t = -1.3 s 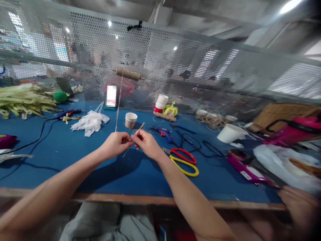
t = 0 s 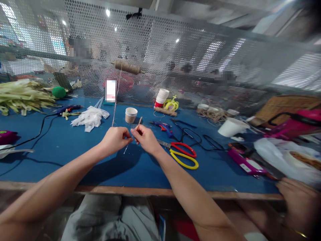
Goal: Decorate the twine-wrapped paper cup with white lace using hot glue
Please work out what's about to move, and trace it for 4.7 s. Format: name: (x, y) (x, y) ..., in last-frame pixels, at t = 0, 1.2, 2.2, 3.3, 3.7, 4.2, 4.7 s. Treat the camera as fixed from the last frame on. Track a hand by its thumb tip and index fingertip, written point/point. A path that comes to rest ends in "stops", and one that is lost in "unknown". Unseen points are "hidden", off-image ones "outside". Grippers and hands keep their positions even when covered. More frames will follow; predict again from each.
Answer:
thin twine-wrapped wire: (133, 135) (141, 149) (136, 136) stops
jute twine strand: (115, 108) (126, 112) (132, 107) stops
left hand: (131, 140)/(128, 141) (140, 156)/(136, 154) (138, 139)/(132, 140) stops

